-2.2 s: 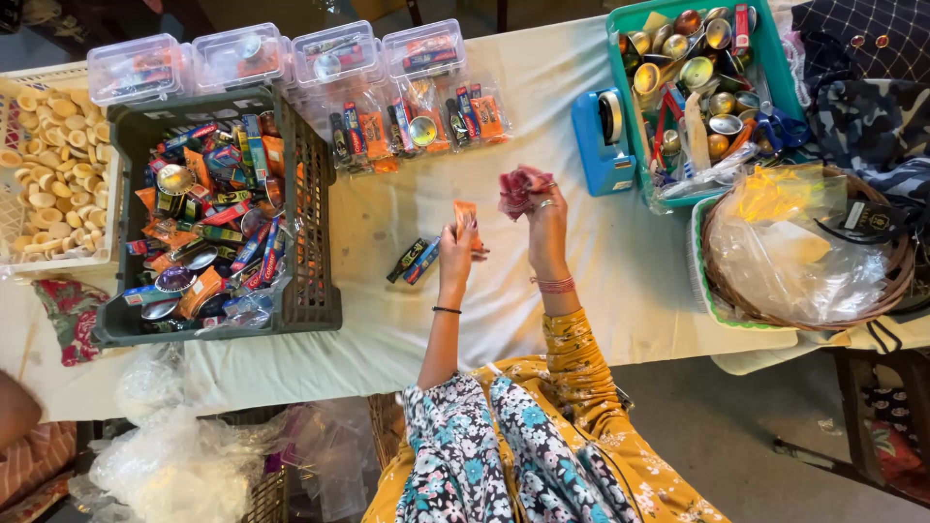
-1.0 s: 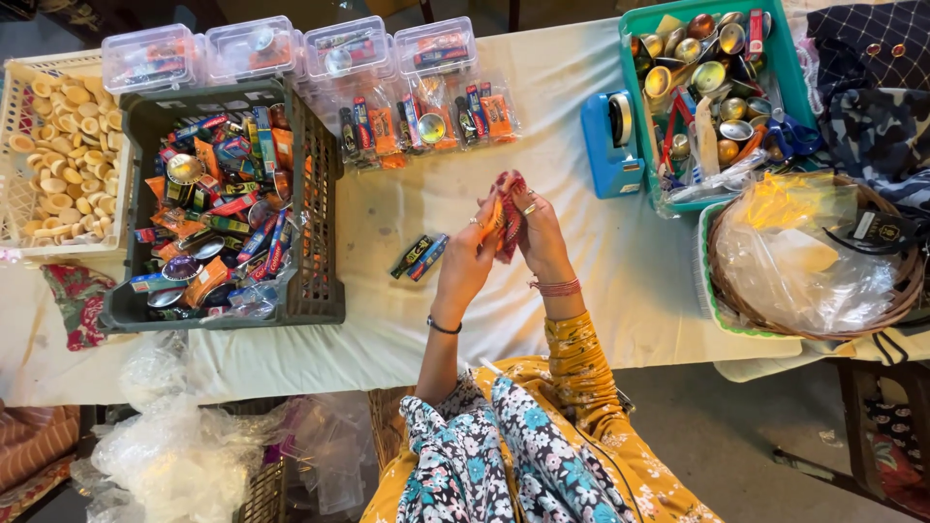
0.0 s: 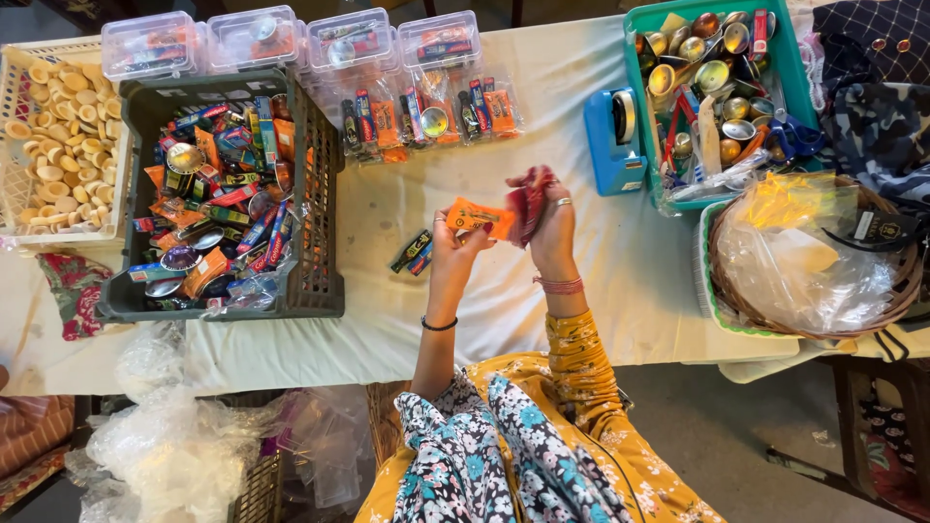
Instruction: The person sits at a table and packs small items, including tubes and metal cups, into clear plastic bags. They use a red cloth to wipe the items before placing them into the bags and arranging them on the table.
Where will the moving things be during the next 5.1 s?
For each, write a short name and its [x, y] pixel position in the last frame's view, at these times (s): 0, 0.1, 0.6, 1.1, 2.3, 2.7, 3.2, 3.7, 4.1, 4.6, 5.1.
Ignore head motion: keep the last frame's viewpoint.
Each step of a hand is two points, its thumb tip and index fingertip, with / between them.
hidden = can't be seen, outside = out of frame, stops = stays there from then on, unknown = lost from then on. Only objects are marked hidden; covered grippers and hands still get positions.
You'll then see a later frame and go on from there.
orange tube: [481, 219] [474, 214] [463, 220] [478, 225] [488, 246] [471, 223] [453, 214] [460, 221] [470, 229] [475, 221] [500, 224]
red patterned cloth: [529, 202] [509, 204] [506, 204] [507, 204] [501, 210] [529, 200] [488, 225] [501, 215] [506, 209] [501, 206] [528, 195]
left hand: [483, 226]/[466, 209] [480, 219]/[465, 208] [471, 224]/[458, 211] [486, 231]/[475, 217] [499, 239]/[491, 225] [468, 221]/[466, 206] [456, 224]/[440, 207] [469, 226]/[453, 214] [485, 235]/[476, 215] [487, 233]/[474, 211] [501, 243]/[489, 216]
right hand: [552, 183]/[533, 173] [526, 192]/[499, 187] [503, 196]/[509, 186] [512, 192]/[508, 203] [494, 213]/[502, 202] [534, 182]/[524, 182] [498, 217]/[483, 194] [502, 206]/[500, 203] [506, 201]/[507, 195] [497, 209]/[491, 194] [528, 183]/[518, 191]

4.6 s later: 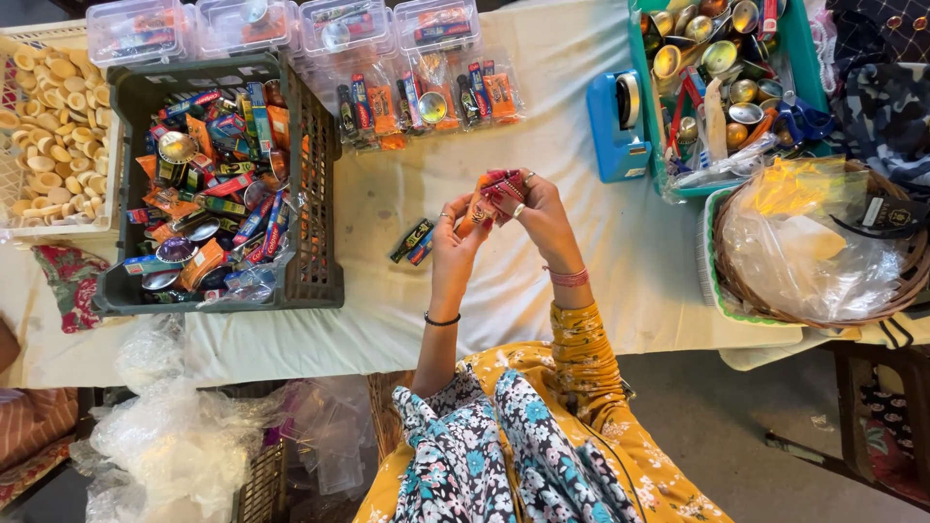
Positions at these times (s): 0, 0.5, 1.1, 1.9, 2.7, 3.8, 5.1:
orange tube: [477, 208] [502, 211] [487, 200] [487, 203] [484, 209] [493, 216] [497, 222]
red patterned cloth: [503, 192] [531, 180] [516, 175] [569, 163] [472, 180] [533, 174] [518, 174]
left hand: [488, 220]/[476, 196] [503, 230]/[491, 201] [479, 213]/[493, 201] [471, 210]/[493, 204] [470, 215]/[485, 209] [495, 229]/[497, 214] [503, 235]/[503, 220]
right hand: [499, 195]/[493, 179] [531, 168]/[520, 176] [512, 187]/[507, 170] [588, 168]/[573, 136] [512, 185]/[495, 166] [568, 163]/[550, 163] [527, 172]/[523, 167]

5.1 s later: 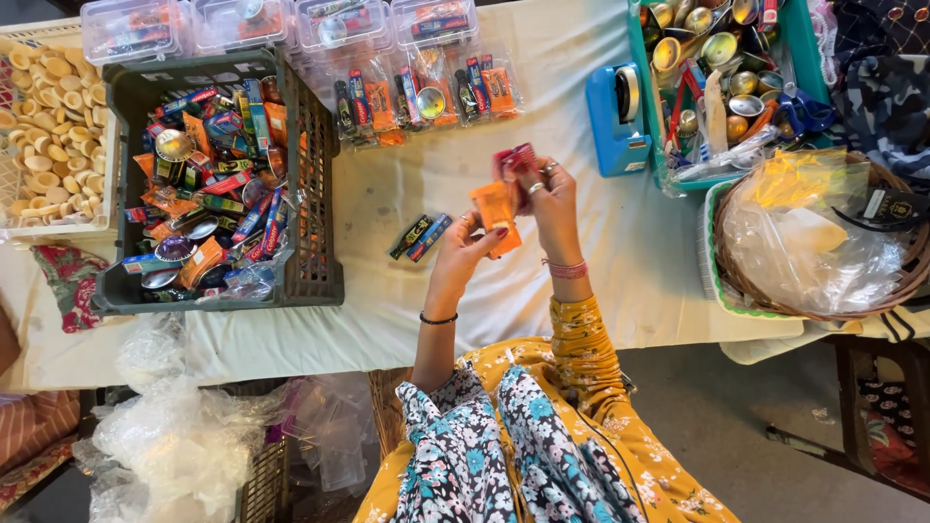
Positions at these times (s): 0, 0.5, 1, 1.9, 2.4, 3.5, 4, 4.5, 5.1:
orange tube: [496, 218] [438, 212] [480, 221] [477, 249] stops
red patterned cloth: [516, 170] [482, 203] [517, 184] [671, 189] [661, 187] [536, 170] [502, 202] [515, 203] [482, 206]
small blue box: [429, 238] [429, 238] [429, 238] [429, 238] [429, 238] [542, 209] [483, 171] [511, 226] [516, 247]
black tube with yellow-green label: [410, 237] [410, 237] [410, 237] [410, 237] [410, 237] [410, 237] [410, 237] [430, 231] [495, 198]
left hand: [501, 231]/[501, 216] [449, 209]/[448, 202] [488, 222]/[475, 215] [456, 263]/[453, 257] [470, 252]/[428, 228] [536, 230]/[518, 202] [486, 206]/[476, 211] [429, 255]/[407, 242] [493, 232]/[474, 211]
right hand: [525, 167]/[521, 162] [485, 209]/[479, 192] [519, 178]/[515, 177] [692, 180]/[682, 172] [684, 175]/[675, 165] [551, 160]/[534, 153] [496, 196]/[489, 182] [518, 205]/[515, 198] [487, 194]/[480, 200]

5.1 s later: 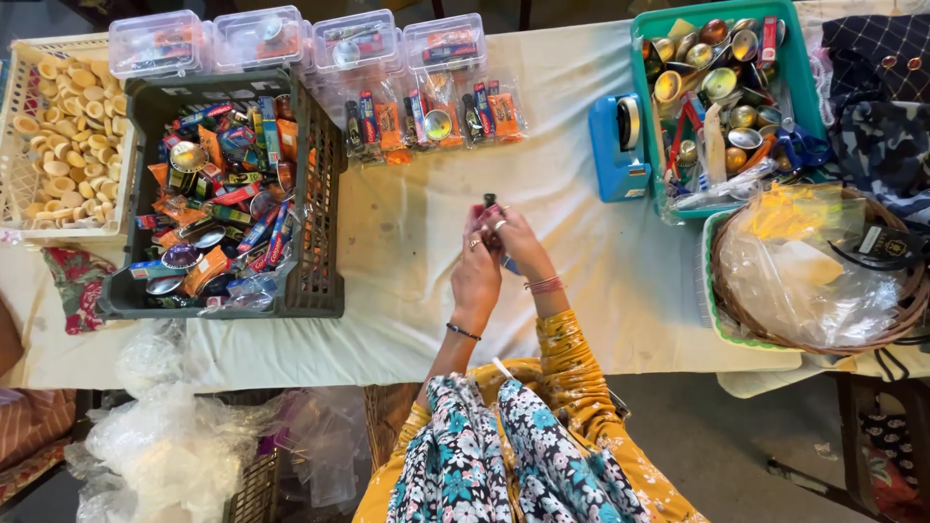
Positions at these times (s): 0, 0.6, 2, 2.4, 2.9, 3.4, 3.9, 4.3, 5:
red patterned cloth: [482, 225] [507, 216] [518, 211] [523, 221] [503, 212] [482, 222] [489, 219] [514, 209] [503, 218]
black tube with yellow-green label: [488, 218] [499, 248] [513, 240] [515, 234] [502, 226] [484, 204] [499, 211] [494, 234] [496, 239]
left hand: [492, 251]/[475, 229] [506, 258]/[482, 243] [511, 254]/[514, 269] [496, 244]/[523, 269] [481, 240]/[504, 258] [480, 238]/[487, 260] [469, 237]/[489, 249] [472, 237]/[485, 262] [474, 242]/[493, 263]
right hand: [489, 214]/[482, 219] [512, 196]/[504, 204] [531, 191]/[512, 193] [543, 187]/[519, 183] [516, 185]/[507, 179] [484, 208]/[474, 211] [507, 195]/[490, 196] [546, 185]/[517, 196] [530, 184]/[507, 185]

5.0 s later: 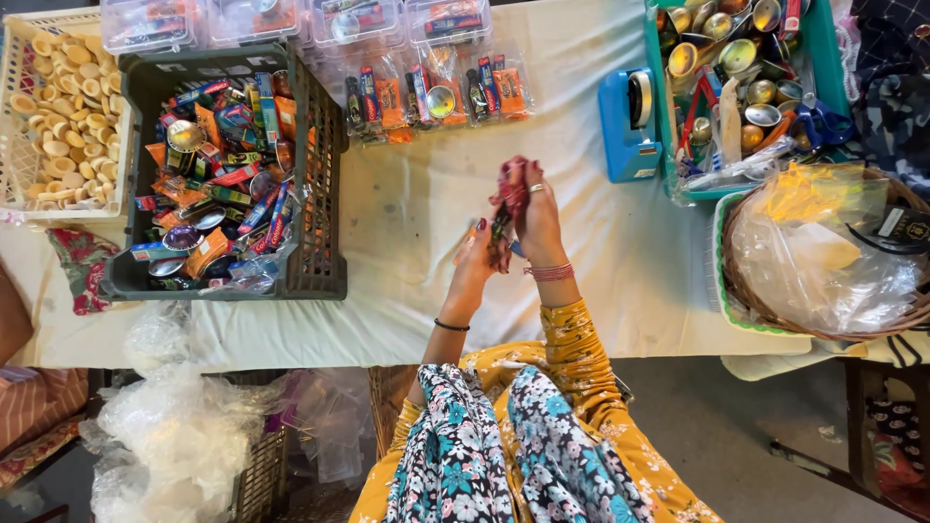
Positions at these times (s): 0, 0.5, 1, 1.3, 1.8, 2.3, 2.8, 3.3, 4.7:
red patterned cloth: [509, 198] [509, 189] [461, 223] [499, 198] [549, 228] [598, 229] [632, 227] stops
black tube with yellow-green label: [501, 219] [486, 214] [467, 185] [484, 160] [524, 229] stops
left hand: [479, 223]/[498, 244] [447, 215]/[479, 254] [427, 216]/[457, 219] [460, 219]/[476, 256] [476, 278]/[482, 306] [438, 319]/[448, 334] [430, 320]/[446, 326] [432, 314]/[448, 317] [435, 311]/[451, 318]
right hand: [536, 162]/[512, 163] [540, 167]/[506, 181] [463, 225]/[456, 186] [498, 192]/[492, 175] [549, 227]/[542, 225] [589, 222]/[587, 224] [639, 245]/[659, 242] [596, 287]/[592, 284] [512, 256]/[515, 236]

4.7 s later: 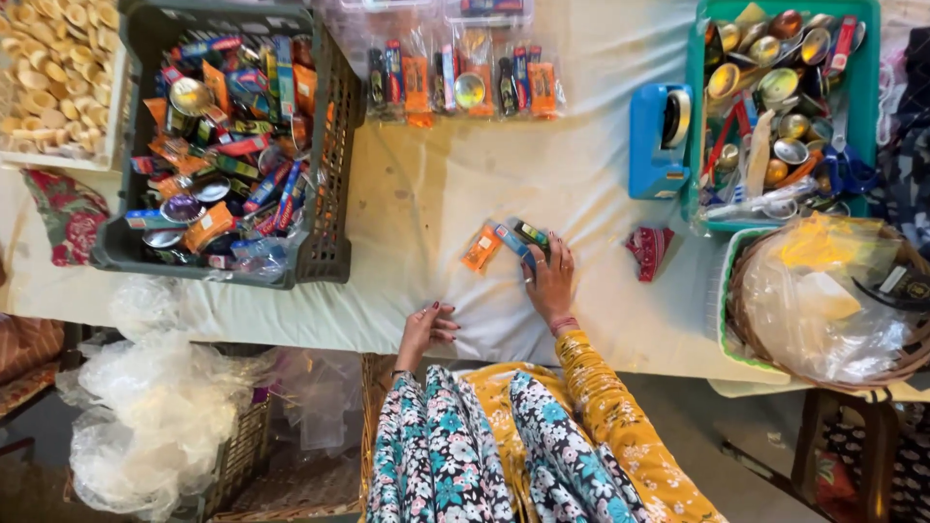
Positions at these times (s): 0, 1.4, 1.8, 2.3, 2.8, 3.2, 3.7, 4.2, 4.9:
left hand: [435, 303]/[450, 310] [298, 150]/[258, 132] [291, 153]/[261, 149] [515, 241]/[489, 196] [533, 260]/[526, 221] [535, 260]/[528, 222] [575, 251]/[560, 219] [794, 288]/[803, 263] [787, 284]/[778, 271]
right hand: [525, 262]/[531, 242] [523, 262]/[531, 241] [533, 261]/[539, 242] [537, 256]/[554, 234] [791, 271]/[801, 267] [817, 274]/[817, 270] [809, 284]/[807, 266] [809, 281]/[812, 273] [806, 283]/[800, 276]

